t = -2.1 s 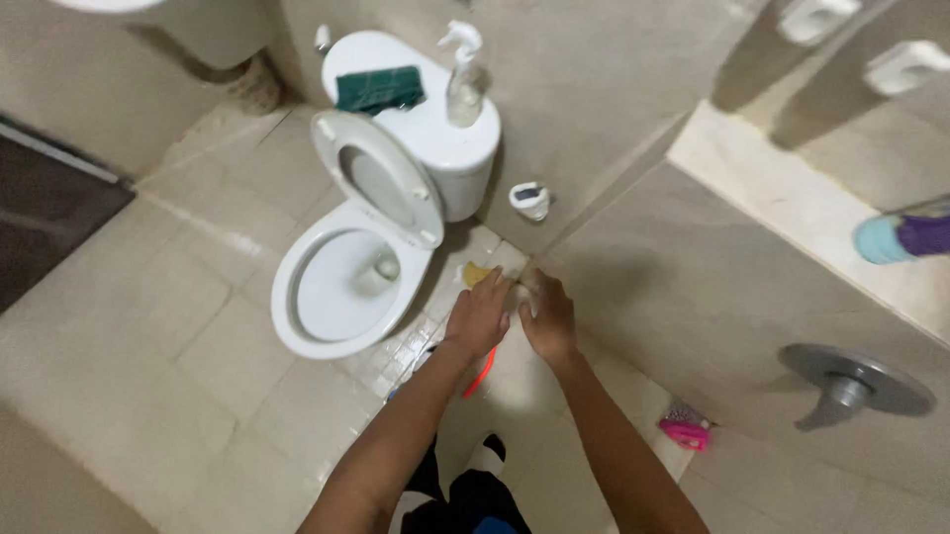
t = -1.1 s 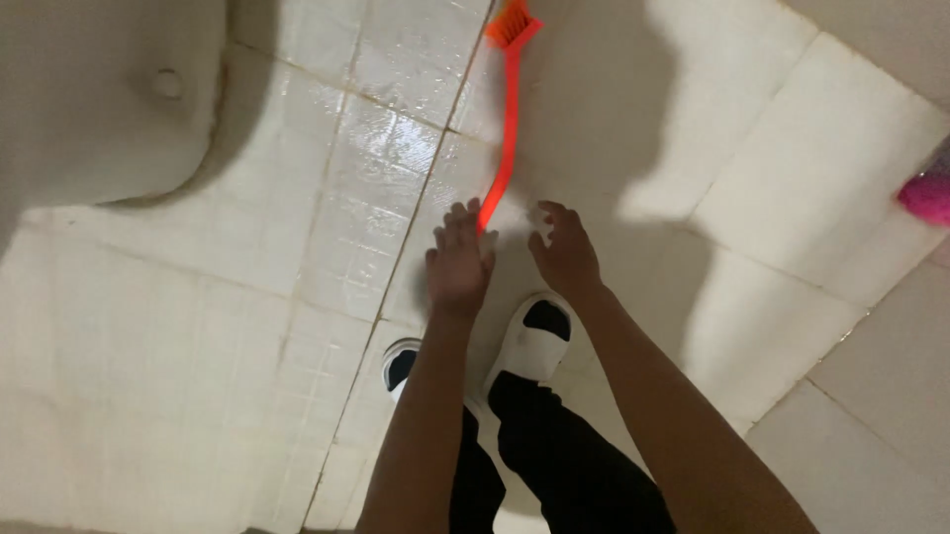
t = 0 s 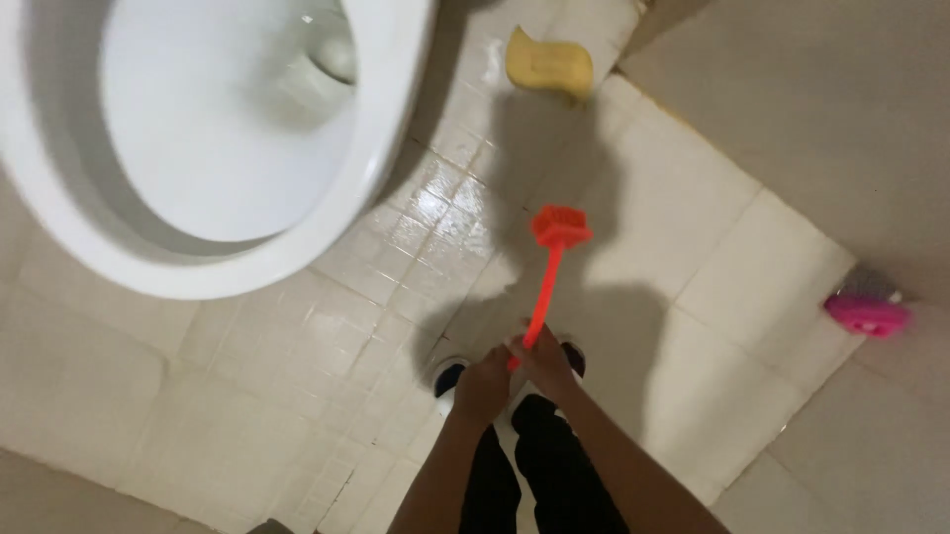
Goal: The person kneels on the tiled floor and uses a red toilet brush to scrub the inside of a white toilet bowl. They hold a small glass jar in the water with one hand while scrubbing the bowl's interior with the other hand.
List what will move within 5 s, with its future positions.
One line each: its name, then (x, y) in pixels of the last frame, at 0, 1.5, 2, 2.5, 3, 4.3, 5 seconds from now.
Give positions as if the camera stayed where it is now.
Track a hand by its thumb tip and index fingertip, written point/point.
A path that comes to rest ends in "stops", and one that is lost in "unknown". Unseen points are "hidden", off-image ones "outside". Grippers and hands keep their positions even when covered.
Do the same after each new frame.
red toilet brush: (548, 285) outside outside outside outside hidden hidden
left hand: (506, 368)/(505, 353) (208, 140)/(196, 121) (207, 144)/(189, 122) (164, 118)/(162, 98) (114, 98)/(127, 88) outside outside
right hand: (509, 342)/(520, 322) (321, 115)/(327, 99) (331, 115)/(332, 96) (263, 77)/(256, 54) (195, 36)/(199, 13) (147, 100)/(202, 104) (153, 71)/(203, 81)

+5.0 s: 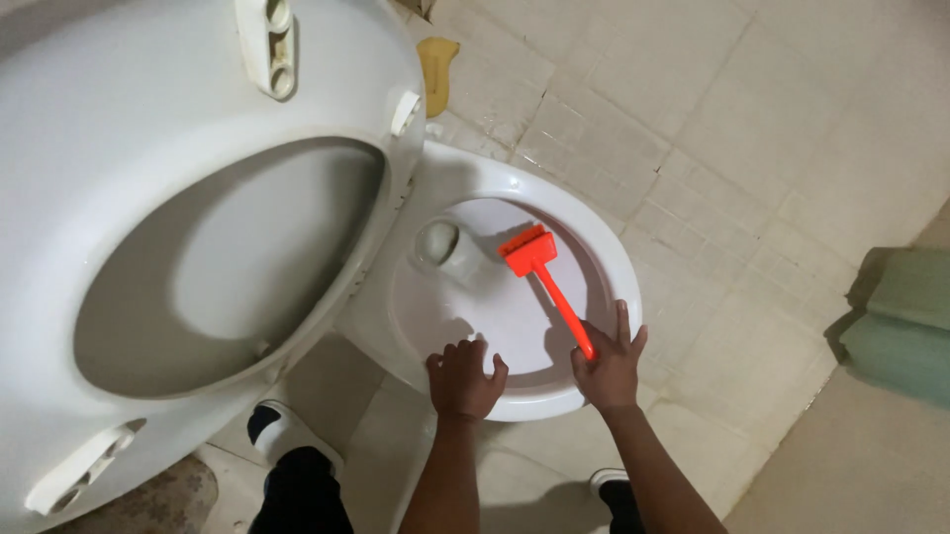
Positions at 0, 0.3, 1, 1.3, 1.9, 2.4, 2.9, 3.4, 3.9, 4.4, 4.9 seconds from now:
red toilet brush: (564, 309) (565, 312) (571, 308) (572, 305) (574, 314) (601, 326) (590, 345) (574, 360) (581, 365) (555, 366) (547, 357)
left hand: (497, 358)/(480, 342) (496, 356)/(479, 350) (499, 357)/(482, 351) (499, 353)/(482, 341) (504, 353)/(489, 354) (507, 353)/(492, 356) (508, 353)/(492, 357) (503, 351)/(487, 355) stops
right hand: (578, 352)/(576, 324) (581, 358)/(580, 330) (582, 349)/(580, 323) (586, 352)/(586, 328) (587, 352)/(589, 325) (605, 365)/(604, 329) (598, 382)/(597, 344) (580, 394)/(578, 357) (575, 382)/(579, 362) (553, 385)/(560, 388) (550, 379)/(563, 389)

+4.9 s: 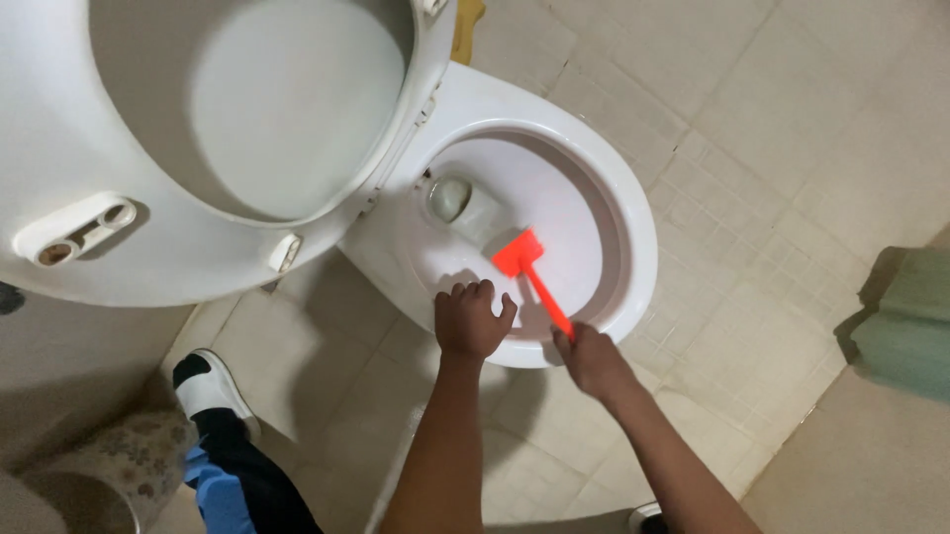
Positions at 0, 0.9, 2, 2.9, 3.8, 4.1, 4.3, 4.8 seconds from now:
red toilet brush: (554, 310) (599, 329) (544, 284) (540, 287) (547, 278) (532, 291) (537, 287) (547, 289)
right hand: (556, 330)/(569, 346) (606, 355)/(617, 381) (558, 326)/(568, 321) (564, 326)/(575, 331) (571, 322)/(580, 325) (564, 328)/(572, 329) (566, 327)/(575, 325) (573, 333)/(580, 330)

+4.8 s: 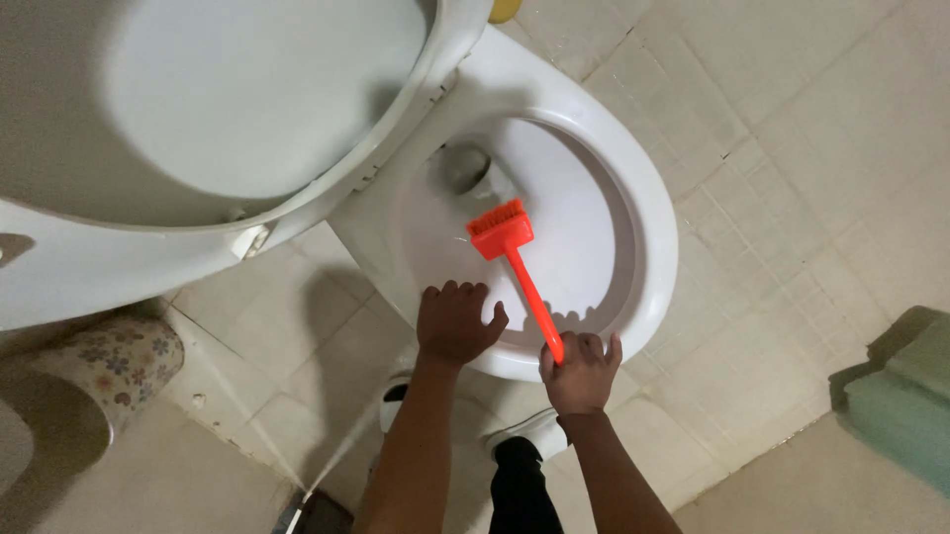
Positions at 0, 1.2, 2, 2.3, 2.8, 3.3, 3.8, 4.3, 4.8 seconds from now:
red toilet brush: (533, 297) (532, 294) (546, 291) (544, 299) (555, 312) (511, 289) (508, 267) (518, 251) (526, 242)
left hand: (497, 308)/(478, 304) (498, 304)/(478, 300) (472, 307)/(465, 304) (489, 319)/(476, 288) (480, 311)/(465, 272) (479, 307)/(458, 271) (476, 310)/(454, 275) (479, 302)/(462, 270) (476, 309)/(453, 275)
right hand: (548, 347)/(557, 346) (551, 344)/(559, 344) (548, 343)/(550, 339) (547, 338)/(558, 340) (561, 349)/(576, 325) (513, 315)/(526, 289) (501, 283)/(513, 261) (507, 263)/(520, 249) (516, 254)/(529, 232)

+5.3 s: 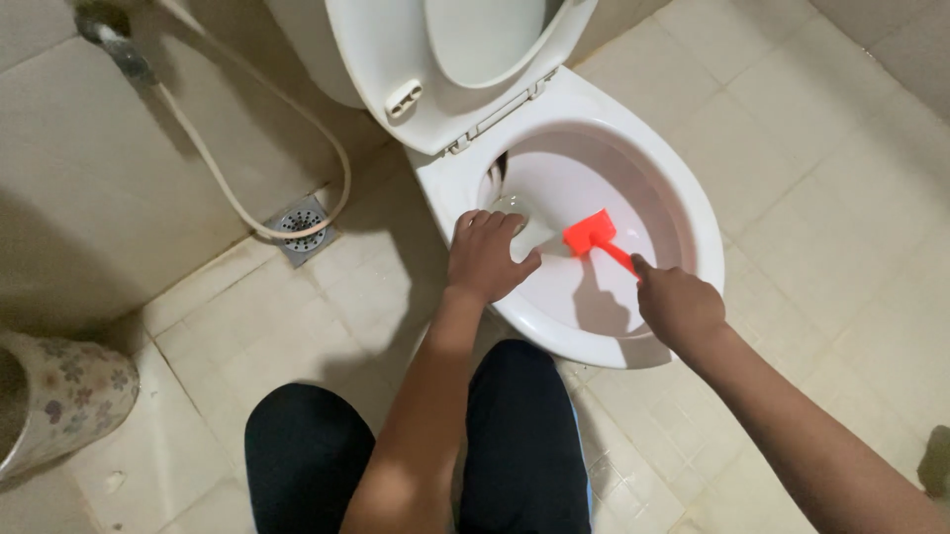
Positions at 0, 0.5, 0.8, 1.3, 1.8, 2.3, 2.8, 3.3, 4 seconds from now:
red toilet brush: (631, 266) (594, 264) (577, 258) (577, 263) (604, 292) (623, 306) (593, 302) (589, 292) (586, 280)
right hand: (647, 285)/(636, 257) (601, 280)/(592, 257) (586, 274)/(581, 262) (585, 278)/(578, 258) (610, 311)/(610, 289) (631, 320)/(625, 301) (603, 315)/(594, 296) (598, 311)/(593, 288) (592, 295)/(588, 274)

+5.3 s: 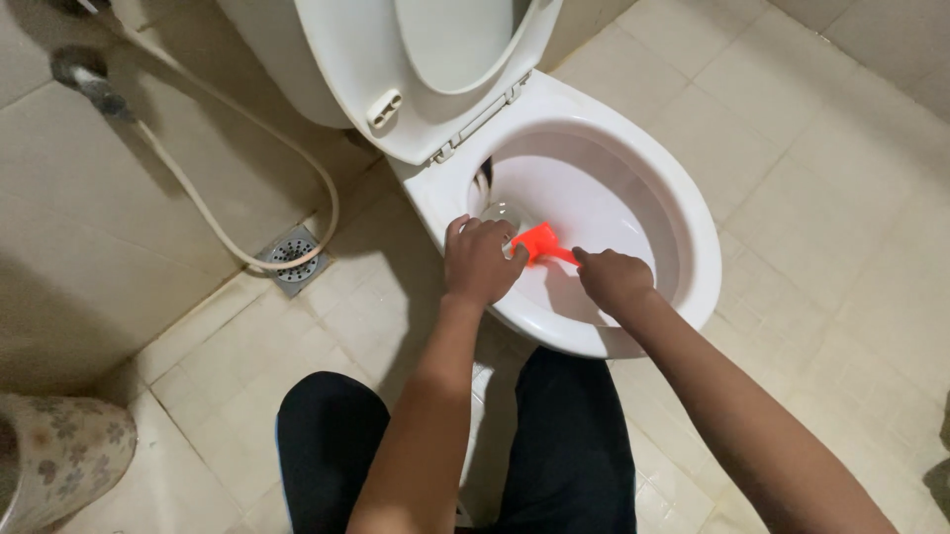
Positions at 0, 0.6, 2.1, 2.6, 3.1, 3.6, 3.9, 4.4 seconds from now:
red toilet brush: (576, 260) (566, 259) (576, 253) (584, 253) (580, 266) (627, 275) (623, 251) (605, 242)
right hand: (585, 275)/(579, 257) (580, 272)/(567, 253) (596, 268)/(574, 247) (598, 265)/(579, 248) (588, 288)/(578, 262) (642, 295)/(626, 270) (634, 265)/(621, 243) (621, 264)/(601, 238)

